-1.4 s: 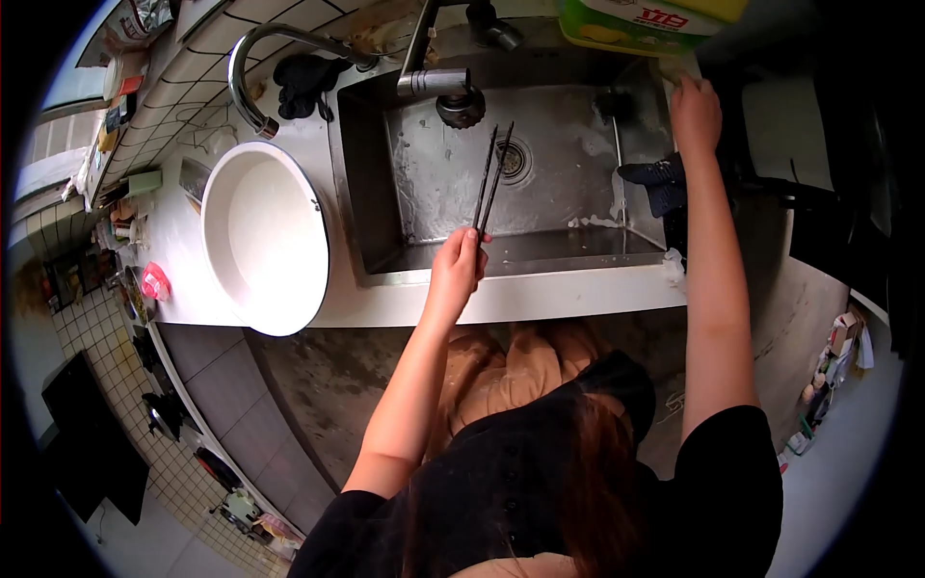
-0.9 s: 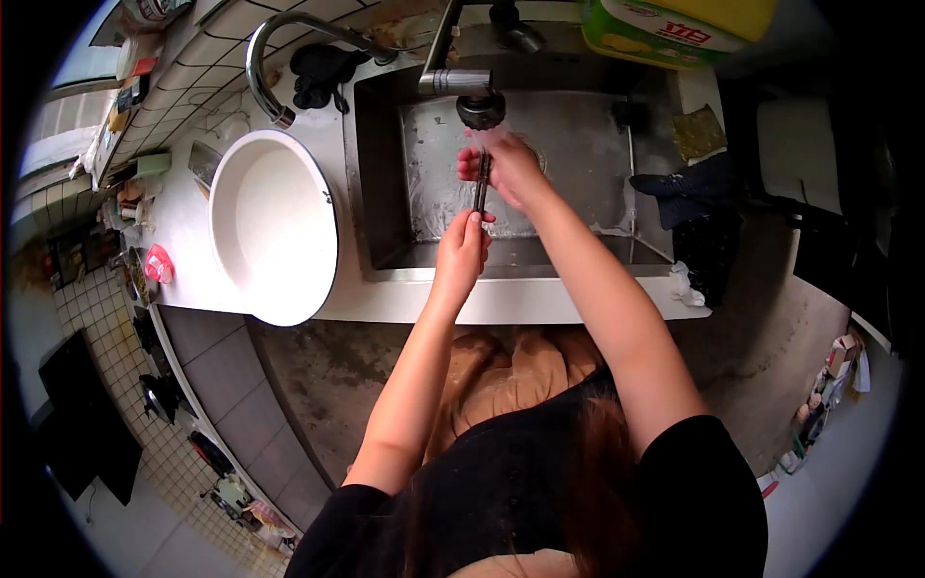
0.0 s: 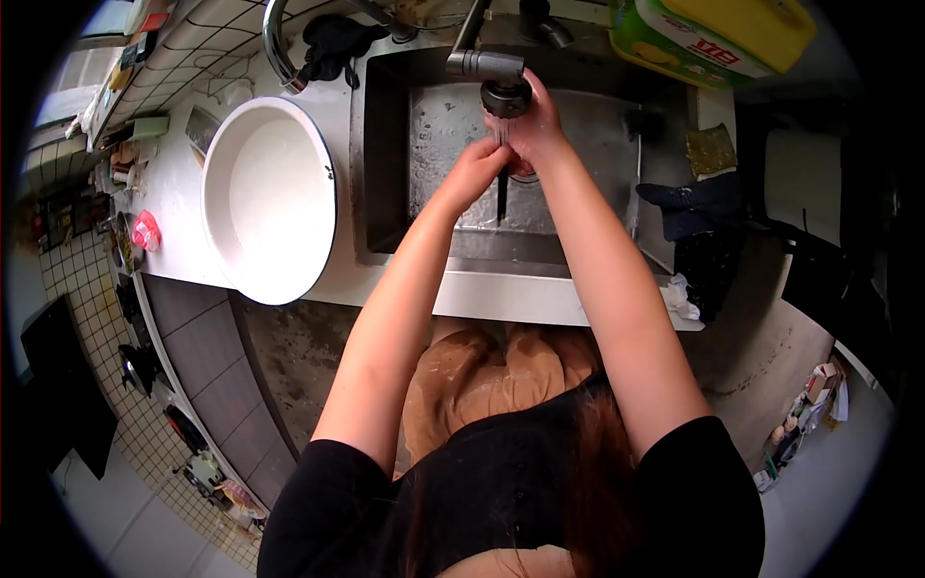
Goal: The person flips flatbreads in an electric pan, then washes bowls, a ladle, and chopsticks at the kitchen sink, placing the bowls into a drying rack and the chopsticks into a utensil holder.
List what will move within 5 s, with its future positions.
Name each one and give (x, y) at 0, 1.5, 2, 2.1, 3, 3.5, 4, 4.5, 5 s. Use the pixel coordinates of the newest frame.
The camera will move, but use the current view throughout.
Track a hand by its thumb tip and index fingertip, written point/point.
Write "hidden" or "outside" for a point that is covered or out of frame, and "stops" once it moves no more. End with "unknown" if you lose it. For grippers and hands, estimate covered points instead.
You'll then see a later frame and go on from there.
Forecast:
pair of dark chopsticks: (503, 176) (506, 156) (470, 182) (463, 215) (238, 452) (175, 388) (93, 154) hidden hidden
metal faucet handle: (555, 33) (555, 33) (573, 42) (570, 73) hidden hidden hidden hidden hidden
left hand: (514, 151)/(523, 153) (516, 153)/(511, 159) (480, 185)/(487, 173) (473, 214)/(482, 198) (233, 449)/(232, 439) (172, 401)/(166, 394) (186, 375)/(181, 362) (219, 396)/(222, 394) (282, 437)/(291, 432)
right hand: (520, 69)/(494, 79) (533, 98)/(527, 91) (574, 60)/(581, 36) (571, 101)/(575, 63) (240, 420)/(233, 416) (177, 389)/(175, 384) (92, 162)/(101, 158) (144, 115)/(147, 107) (143, 335)/(149, 332)

